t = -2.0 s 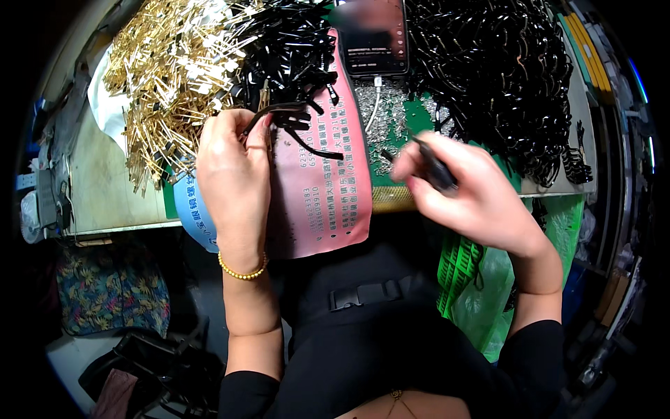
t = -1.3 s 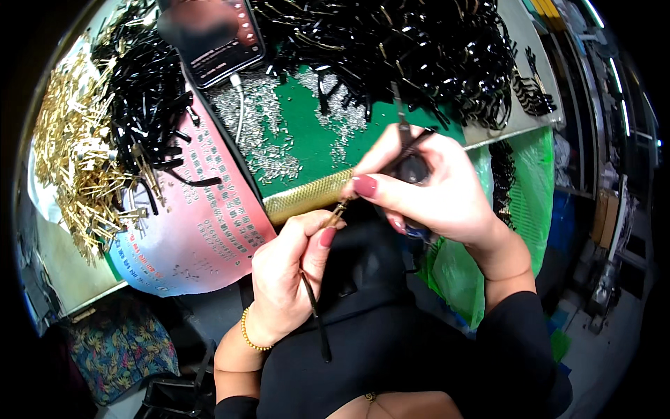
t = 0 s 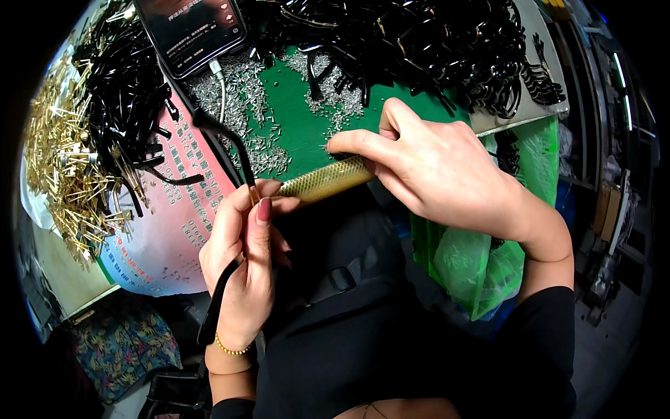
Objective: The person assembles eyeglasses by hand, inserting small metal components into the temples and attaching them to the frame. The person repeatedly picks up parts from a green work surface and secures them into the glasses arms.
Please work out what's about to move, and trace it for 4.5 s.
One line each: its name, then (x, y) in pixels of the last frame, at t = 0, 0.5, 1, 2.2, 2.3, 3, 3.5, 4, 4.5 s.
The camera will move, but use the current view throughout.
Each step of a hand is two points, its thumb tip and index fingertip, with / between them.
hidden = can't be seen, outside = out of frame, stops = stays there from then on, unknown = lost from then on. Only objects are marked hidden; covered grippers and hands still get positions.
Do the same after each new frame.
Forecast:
black electric screwdriver: hidden (353, 197) (357, 203) (372, 303) (334, 284) (359, 154) (342, 154) (304, 181) (304, 176)
black and gold temple arm: (222, 285) (257, 275) hidden (150, 374) (153, 360) (135, 282) (117, 172) (151, 185) (183, 192)
black plastic temple tip: (232, 136) (268, 123) hidden (59, 330) (58, 315) (103, 218) (95, 139) (153, 148) (192, 227)
gold metal temple piece: (254, 196) (271, 183) hidden (100, 283) (106, 271) (141, 205) (152, 138) (208, 165) (225, 187)
black eyeglass front frame: hidden hidden hidden (268, 221) (247, 209) (223, 195) (234, 205) (257, 258) (259, 263)
left hand: (261, 200)/(267, 181) (272, 199)/(272, 177) (198, 195)/(199, 167) (102, 296)/(95, 247) (109, 282)/(104, 235) (128, 213)/(136, 180) (155, 156)/(158, 137) (197, 186)/(200, 168) (204, 192)/(210, 183)
right hand: (384, 164)/(347, 144) (322, 210)/(290, 172) (357, 212)/(357, 160) (315, 339)/(321, 299) (289, 326)/(286, 288) (347, 176)/(302, 153) (345, 173)/(284, 148) (323, 201)/(249, 195) (318, 200)/(251, 191)

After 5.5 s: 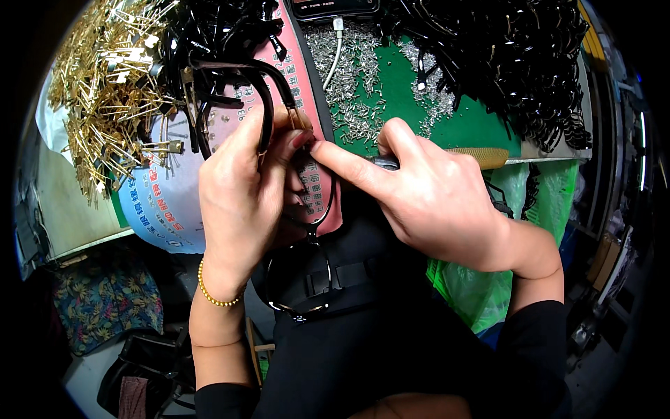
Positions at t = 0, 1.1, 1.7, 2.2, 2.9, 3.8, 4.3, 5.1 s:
black electric screwdriver: (386, 162) hidden (443, 150) (464, 159) (495, 175) (488, 157) (467, 160) (466, 65)
black and gold temple arm: (265, 100) (190, 31) (257, 223) (308, 311) (278, 272) (268, 269) (243, 250) (68, 228)
black plastic temple tip: (262, 68) outside (137, 7) outside outside (128, 2) (134, 14) (55, 126)
gold metal temple piece: (298, 120) (229, 18) (225, 29) (238, 20) (227, 6) (222, 9) (227, 11) (86, 124)
black eyeglass front frame: (310, 233) (290, 119) (283, 122) (283, 117) (280, 100) (277, 102) (278, 98) (70, 210)
left hand: (295, 140)/(295, 126) (225, 41)/(217, 10) (175, 206)/(170, 182) (311, 233)/(308, 234) (289, 199)/(284, 201) (283, 200)/(279, 198) (274, 189)/(268, 184) (54, 189)/(57, 196)
right hand: (390, 179)/(328, 148) (422, 150)/(398, 120) (425, 165)/(391, 138) (427, 171)/(378, 134) (387, 195)/(330, 179) (373, 190)/(325, 173) (336, 192)/(319, 158) (469, 69)/(485, 70)

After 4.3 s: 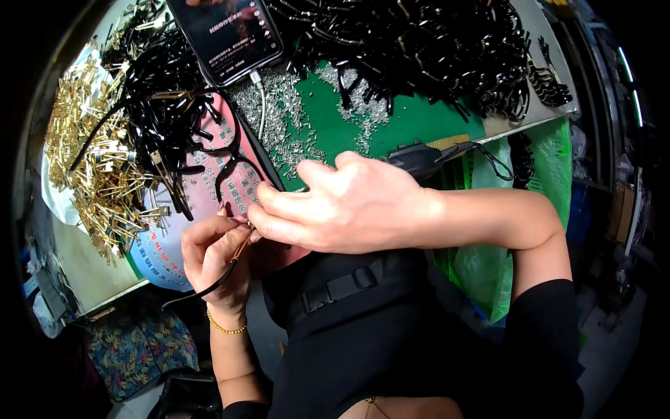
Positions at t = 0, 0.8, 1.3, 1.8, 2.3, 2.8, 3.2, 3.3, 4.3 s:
black electric screwdriver: (414, 161) (389, 67) (471, 133) (468, 156) (418, 185) (413, 196) (402, 153) (401, 157) (393, 191)
black and gold temple arm: (217, 284) (95, 284) (66, 280) stops
black plastic temple tip: (99, 124) (72, 206) (68, 231) stops
gold metal temple piece: (170, 95) (94, 205) (80, 245) stops
black eyeglass front frame: (234, 153) (93, 270) (91, 285) stops
black plastic temple tip: hidden (367, 63) (435, 108) (455, 146) (407, 162) (406, 187) (335, 118) (343, 99) (323, 117)
gold metal temple piece: hidden hidden hidden (66, 230) (347, 209) (347, 216) (317, 185) (330, 163) (310, 179)
left hand: (251, 229)/(241, 227) (74, 254)/(78, 260) (113, 197)/(107, 199) (83, 228)/(83, 217) (336, 222)/(338, 207) (344, 222)/(347, 215) (317, 198)/(319, 172) (333, 178)/(329, 146) (315, 192)/(317, 170)
right hand: (296, 222)/(272, 199) (394, 70)/(408, 65) (430, 125)/(429, 116) (419, 159)/(425, 150) (371, 176)/(366, 174) (365, 203)/(365, 199) (422, 166)/(399, 139) (420, 162)/(390, 138) (373, 194)/(336, 162)

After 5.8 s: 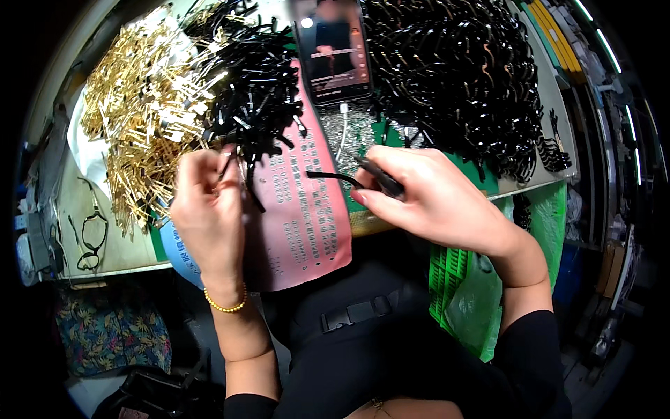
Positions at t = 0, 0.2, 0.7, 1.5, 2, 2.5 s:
black electric screwdriver: (386, 181) (449, 204) (446, 209) hidden hidden hidden
black plastic temple tip: (225, 168) (192, 252) (259, 248) (305, 267) (350, 150) (326, 186)
gold metal temple piece: hidden (239, 245) (319, 256) (347, 250) (373, 194) (362, 219)
black plastic temple tip: (337, 176) (446, 201) (441, 198) (341, 156) (384, 119) (367, 131)
gold metal temple piece: hidden (258, 218) (359, 220) (360, 207) (386, 164) (376, 184)
left hand: (231, 160)/(220, 166) (268, 195)/(254, 193) (350, 222)/(346, 220) (363, 214)/(364, 197) (392, 177)/(387, 159) (382, 193)/(382, 173)
right hand: (365, 193)/(377, 179) (412, 213)/(411, 204) (412, 204)/(409, 203) (434, 212)/(415, 181) (427, 198)/(417, 159) (446, 202)/(428, 180)

